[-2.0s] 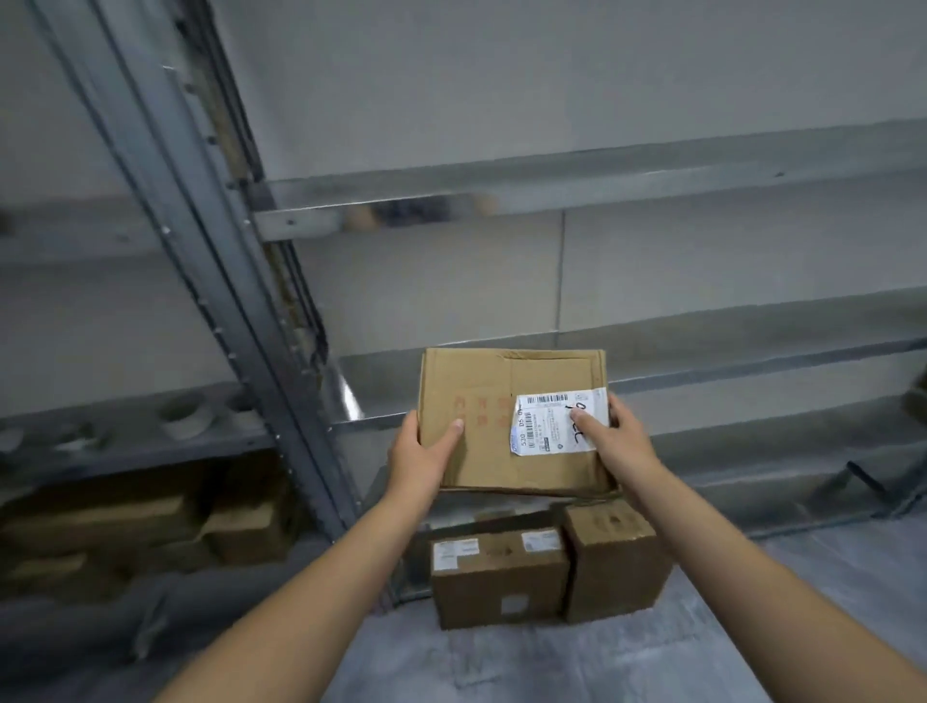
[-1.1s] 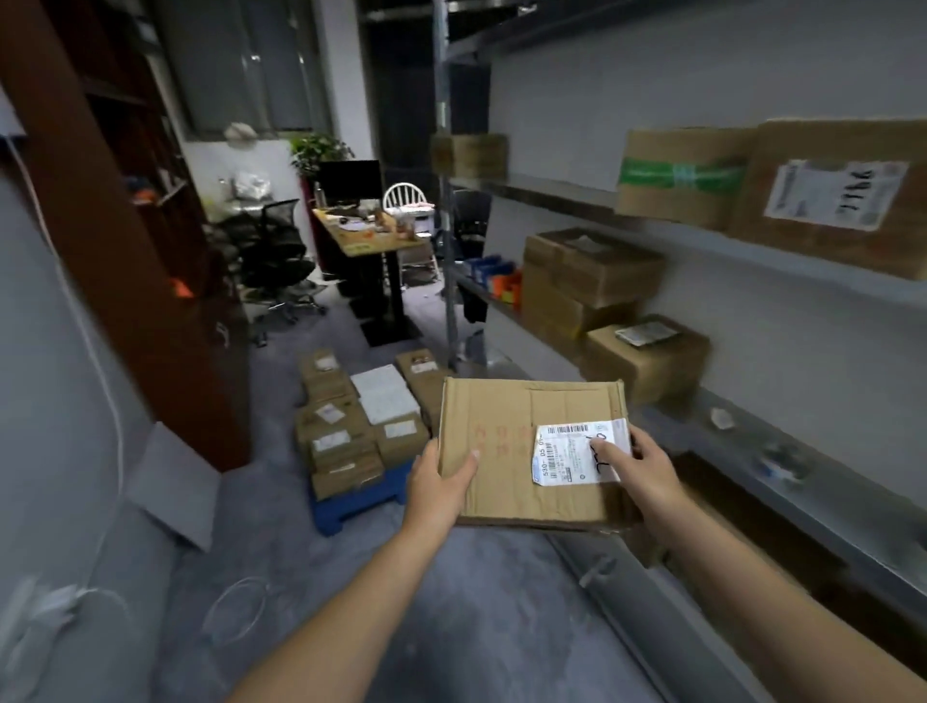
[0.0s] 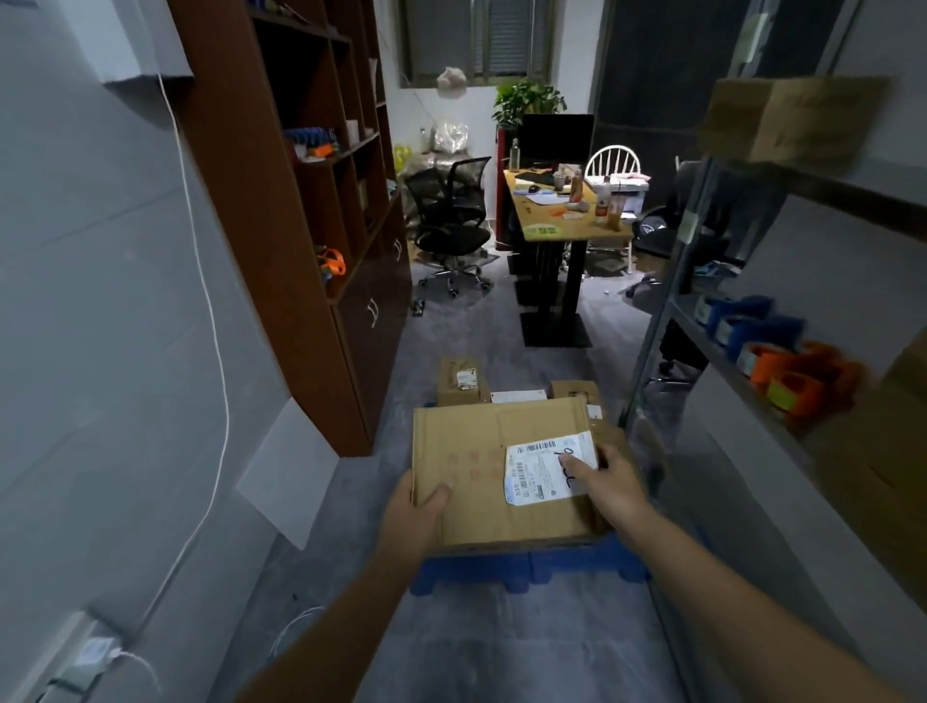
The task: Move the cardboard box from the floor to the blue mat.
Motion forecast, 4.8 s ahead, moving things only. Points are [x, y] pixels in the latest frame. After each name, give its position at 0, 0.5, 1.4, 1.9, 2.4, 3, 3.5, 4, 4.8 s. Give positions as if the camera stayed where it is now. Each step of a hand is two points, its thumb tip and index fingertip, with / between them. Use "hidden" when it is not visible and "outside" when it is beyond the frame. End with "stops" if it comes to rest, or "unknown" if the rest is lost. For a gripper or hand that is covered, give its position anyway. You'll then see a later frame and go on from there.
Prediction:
brown cardboard box with faint red print and white label marked 7786: [505, 475] [451, 343] [457, 344] [452, 410] [450, 416] [452, 360] hidden hidden hidden
left hand: [449, 481]/[432, 470] [415, 360]/[411, 352] [431, 350]/[421, 351] [432, 407]/[422, 405] [431, 417]/[421, 412] [467, 323]/[463, 316] [539, 172]/[543, 146] [641, 216]/[682, 171] unknown
right hand: [563, 455]/[576, 446] [504, 344]/[514, 343] [484, 343]/[492, 346] [475, 403]/[482, 406] [472, 409]/[480, 407] [498, 325]/[513, 317] [563, 171]/[586, 149] [664, 243]/[732, 212] unknown

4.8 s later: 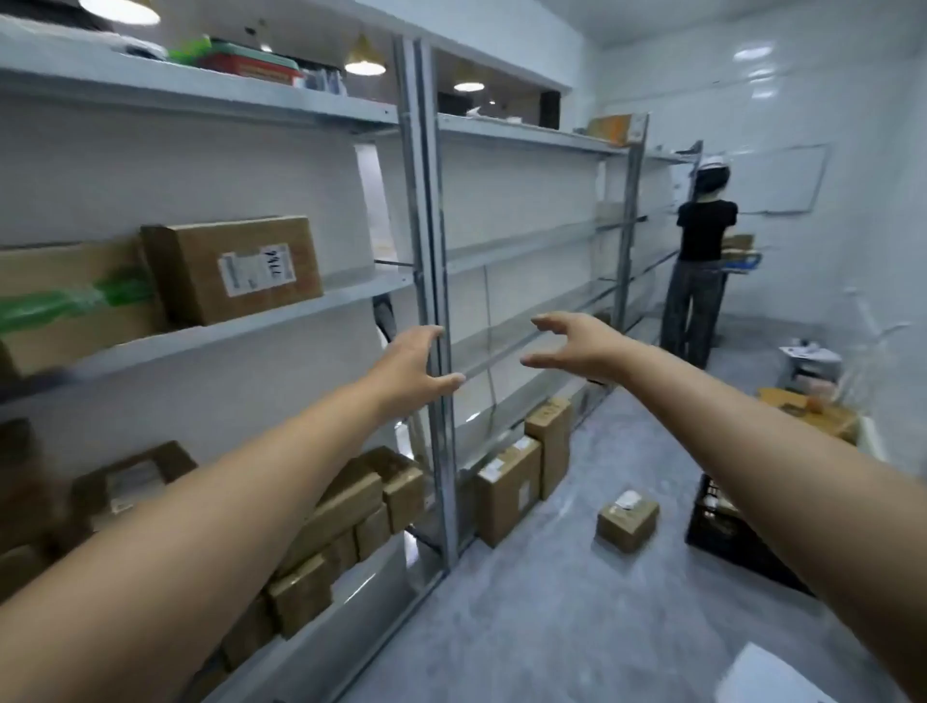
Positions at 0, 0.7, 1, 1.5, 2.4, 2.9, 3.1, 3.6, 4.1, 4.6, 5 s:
small cardboard box with torn, scribbled label and red logo: [627, 520] [627, 520] [627, 520] [627, 520] [627, 520] [627, 520] [627, 520] [625, 502] [615, 361] [557, 314] [495, 367]
left hand: [466, 379]/[443, 329] [573, 339]/[565, 311] [590, 330]/[585, 308] [647, 308]/[642, 286] [652, 343]/[645, 336] [633, 454]/[622, 450] [627, 491]/[614, 487] [617, 491]/[611, 489] [609, 354]/[600, 353] [558, 309]/[539, 305] [510, 363]/[488, 363]
right hand: [522, 362]/[534, 319] [604, 341]/[626, 324] [610, 337]/[634, 324] [667, 302]/[685, 292] [658, 340]/[672, 340] [647, 458]/[661, 463] [643, 501]/[656, 509] [629, 495]/[637, 503] [626, 353]/[629, 352] [569, 301]/[563, 301] [507, 344]/[490, 343]

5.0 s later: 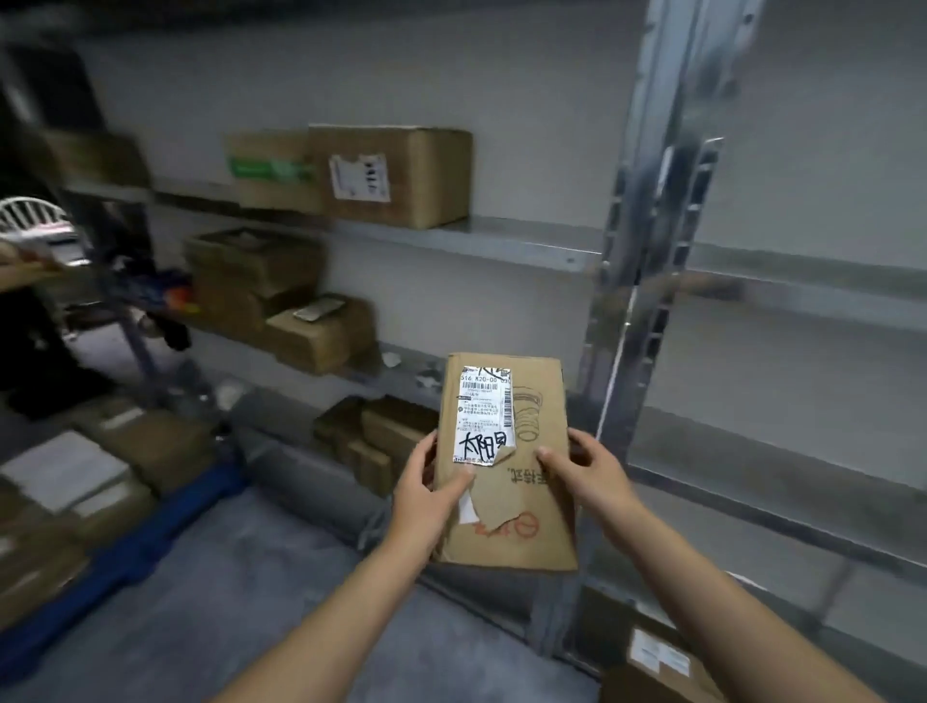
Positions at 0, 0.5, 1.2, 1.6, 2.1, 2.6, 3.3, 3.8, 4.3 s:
small cardboard box with torn, scribbled label and red logo: [504, 461] [130, 460] [35, 387] outside outside outside outside outside outside
left hand: [472, 466]/[444, 430] [87, 478]/[47, 457] [7, 403]/outside outside outside outside outside outside outside
right hand: [539, 448]/[555, 429] [163, 431]/[190, 414] [64, 374]/[85, 370] outside/[13, 373] outside outside outside outside outside

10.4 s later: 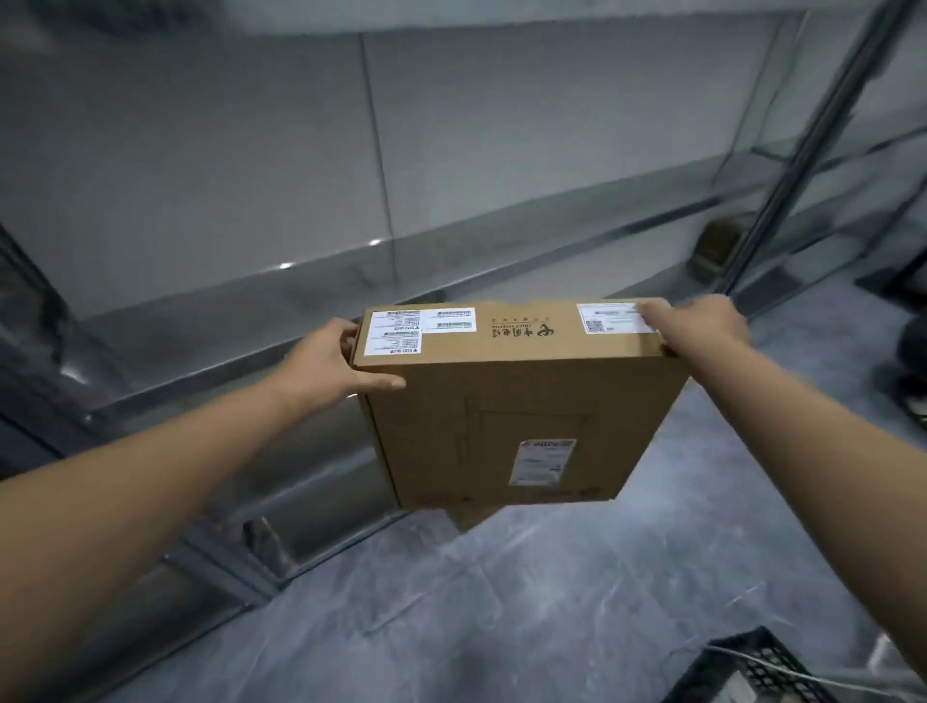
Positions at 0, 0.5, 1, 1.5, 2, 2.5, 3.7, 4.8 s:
flat China Telecom cardboard box with router drawing: [519, 406] outside hidden outside outside hidden hidden hidden

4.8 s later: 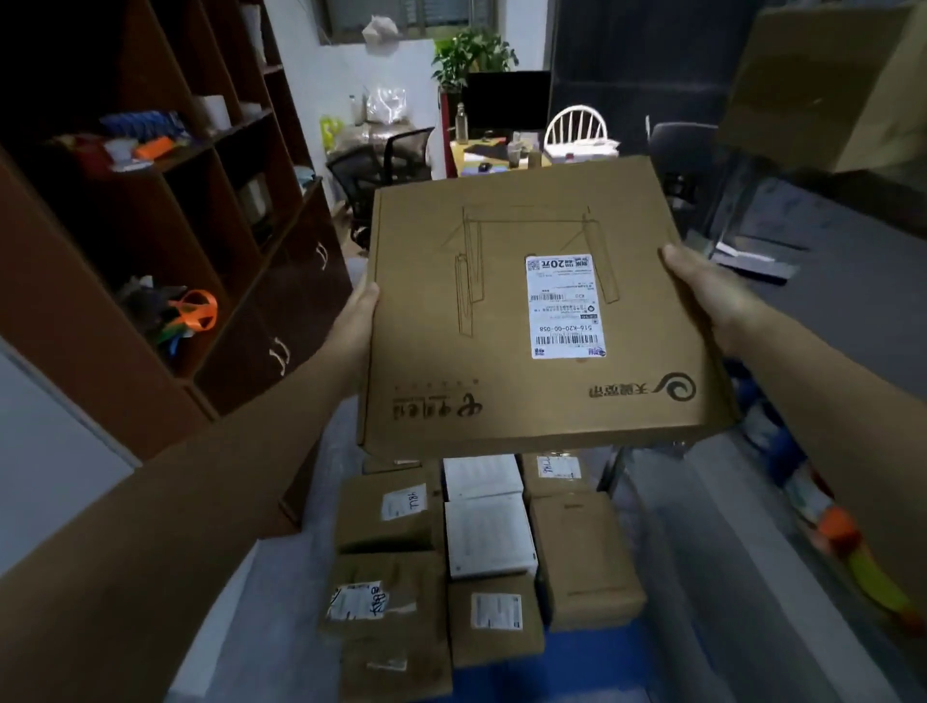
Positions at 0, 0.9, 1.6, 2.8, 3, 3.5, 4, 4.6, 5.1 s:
flat China Telecom cardboard box with router drawing: [536, 312] [511, 460] [504, 474] [499, 433] [499, 433] [499, 433] hidden hidden hidden
left hand: [379, 281]/[382, 263] [454, 452]/[442, 444] [443, 475]/[433, 466] [495, 380]/[482, 369] [489, 300]/[474, 281] [504, 207]/[507, 152] outside unknown
right hand: [661, 245]/[653, 245] [565, 443]/[562, 431] [552, 452]/[551, 438] [536, 365]/[538, 341] [525, 284]/[524, 250] [533, 213]/[556, 150] outside unknown

